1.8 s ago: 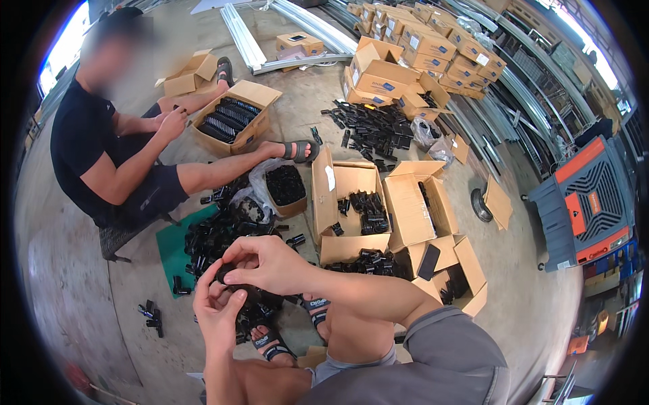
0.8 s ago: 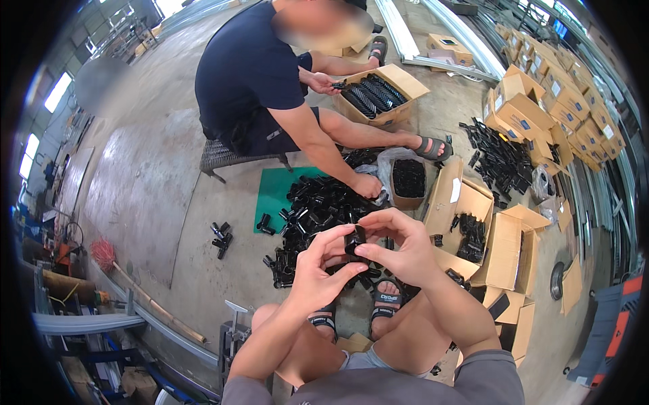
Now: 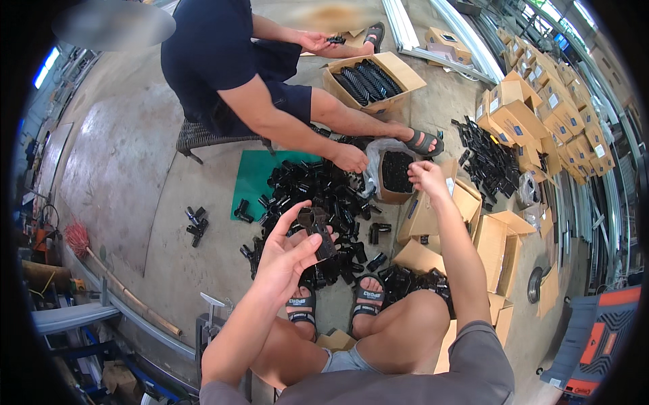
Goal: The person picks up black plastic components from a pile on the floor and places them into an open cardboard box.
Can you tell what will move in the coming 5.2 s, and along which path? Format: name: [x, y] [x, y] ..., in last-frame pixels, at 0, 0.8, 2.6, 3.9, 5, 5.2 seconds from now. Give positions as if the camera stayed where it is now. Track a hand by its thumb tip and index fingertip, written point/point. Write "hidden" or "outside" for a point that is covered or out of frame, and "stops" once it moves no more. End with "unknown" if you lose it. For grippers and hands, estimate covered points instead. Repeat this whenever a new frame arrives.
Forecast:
black pipe joint connector: [317, 231] [314, 231] [325, 254] [307, 238] [279, 233] [282, 231]
left hand: [320, 235]/[309, 203] [318, 245]/[313, 214] [325, 266]/[320, 206] [313, 251]/[296, 247] [282, 245]/[270, 242] [286, 244]/[272, 241]
right hand: [411, 164]/[408, 167] [387, 188]/[388, 186] [328, 259]/[327, 257] [377, 129]/[376, 124] [343, 179]/[345, 176] [351, 131]/[351, 128]

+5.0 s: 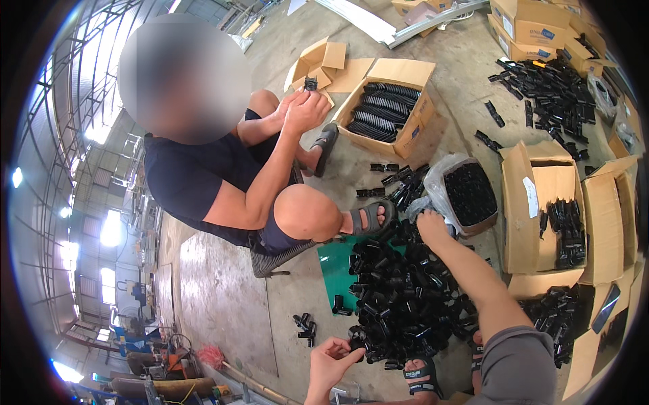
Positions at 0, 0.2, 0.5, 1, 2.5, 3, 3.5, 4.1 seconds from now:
black pipe joint connector: [357, 339] [358, 338] [350, 340] [335, 374] [368, 367] [367, 367] [363, 364] [357, 368]
small silver nut: hidden hidden [357, 259] [342, 384] hidden hidden hidden hidden
left hand: [363, 349]/[351, 351] [364, 349]/[351, 351] [362, 346]/[347, 348] [344, 370]/[331, 368] [380, 372]/[362, 371] [380, 377]/[364, 377] [374, 374]/[357, 363] [365, 379]/[352, 368]
right hand: [423, 225]/[424, 220] [386, 195]/[385, 190] [364, 260]/[363, 253] [352, 385]/[340, 376] [385, 378]/[386, 370] [386, 381]/[386, 374] [384, 380]/[382, 373] [379, 381]/[376, 375]

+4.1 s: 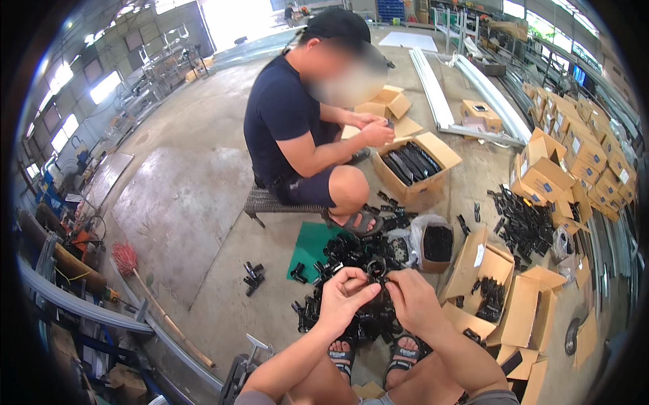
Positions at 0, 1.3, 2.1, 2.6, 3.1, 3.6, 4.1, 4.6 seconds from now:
black pipe joint connector: [376, 272] [381, 274] [381, 275] [378, 273] [371, 269] [393, 286] hidden hidden
left hand: [374, 285]/[365, 276] [380, 292]/[369, 279] [378, 291]/[367, 280] [375, 289]/[365, 278] [370, 284]/[359, 274] [392, 301]/[384, 289] [381, 304]/[380, 283] [367, 293]/[368, 281]
right hand: [390, 285]/[392, 277] [391, 285]/[395, 282] [403, 273]/[399, 281] [385, 279]/[392, 266] [384, 281]/[387, 275] [391, 274]/[391, 270] [459, 326]/[466, 329] [483, 301]/[486, 303]

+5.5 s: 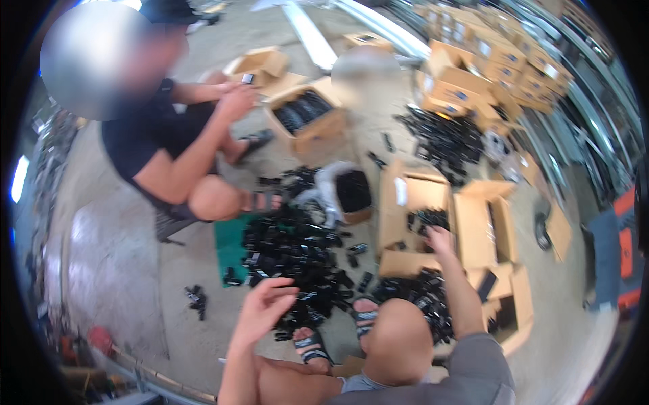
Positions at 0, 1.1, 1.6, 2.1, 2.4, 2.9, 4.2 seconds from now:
black pipe joint connector: [426, 233] [305, 268] [315, 263] [313, 270] [313, 270] [313, 276] [305, 285]
left hand: [297, 294]/[296, 277] [321, 277]/[320, 265] [330, 278]/[323, 264] [323, 284]/[320, 264] [326, 287]/[320, 269] [328, 293]/[314, 294] [317, 303]/[297, 269]
right hand: [431, 222]/[431, 222] [300, 262]/[305, 248] [320, 250]/[316, 239] [311, 252]/[305, 245] [310, 254]/[306, 246] [311, 259]/[307, 251] [319, 283]/[305, 266]

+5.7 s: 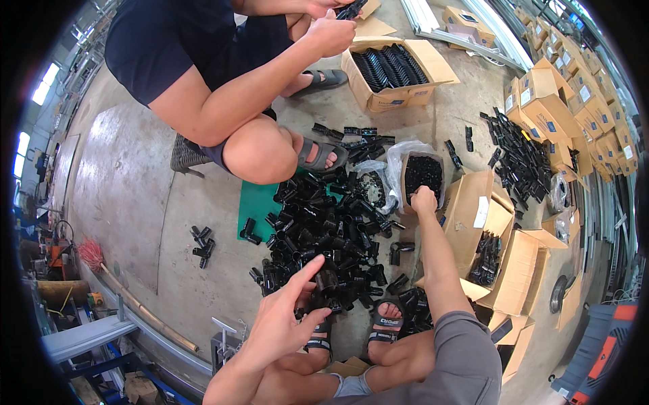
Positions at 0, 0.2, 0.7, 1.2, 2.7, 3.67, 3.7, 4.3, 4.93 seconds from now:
black pipe joint connector: [327, 282] [330, 285] [342, 303] [347, 323] [291, 274] [324, 314] [326, 317] [347, 316] [355, 321]
small silver nut: hidden hidden hidden hidden hidden [346, 322] [348, 327] [367, 322] [374, 322]
left hand: [327, 314]/[318, 263] [325, 310]/[308, 249] [335, 316]/[331, 254] [341, 324]/[339, 266] [293, 292]/[275, 273] [324, 330]/[308, 302] [325, 333]/[309, 305] [346, 344]/[326, 316] [353, 341]/[333, 315]
right hand: [412, 194]/[417, 193] [415, 184]/[419, 180] [351, 300]/[349, 293] [358, 317]/[353, 315] [368, 193]/[368, 188] [363, 332]/[362, 322] [364, 335]/[364, 326] [369, 328]/[376, 326] [376, 330]/[383, 320]

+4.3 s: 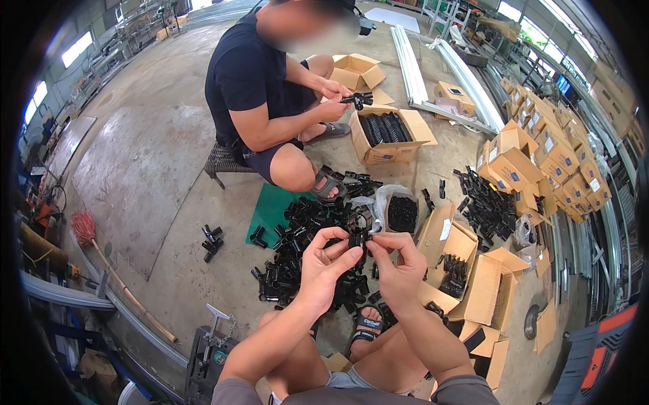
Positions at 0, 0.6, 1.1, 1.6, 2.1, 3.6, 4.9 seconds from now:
right hand: [371, 245]/[376, 240] [375, 249]/[380, 238] [375, 249]/[379, 239] [374, 249]/[381, 240] [374, 250]/[380, 242] [377, 248]/[380, 244] [389, 237]/[382, 252]

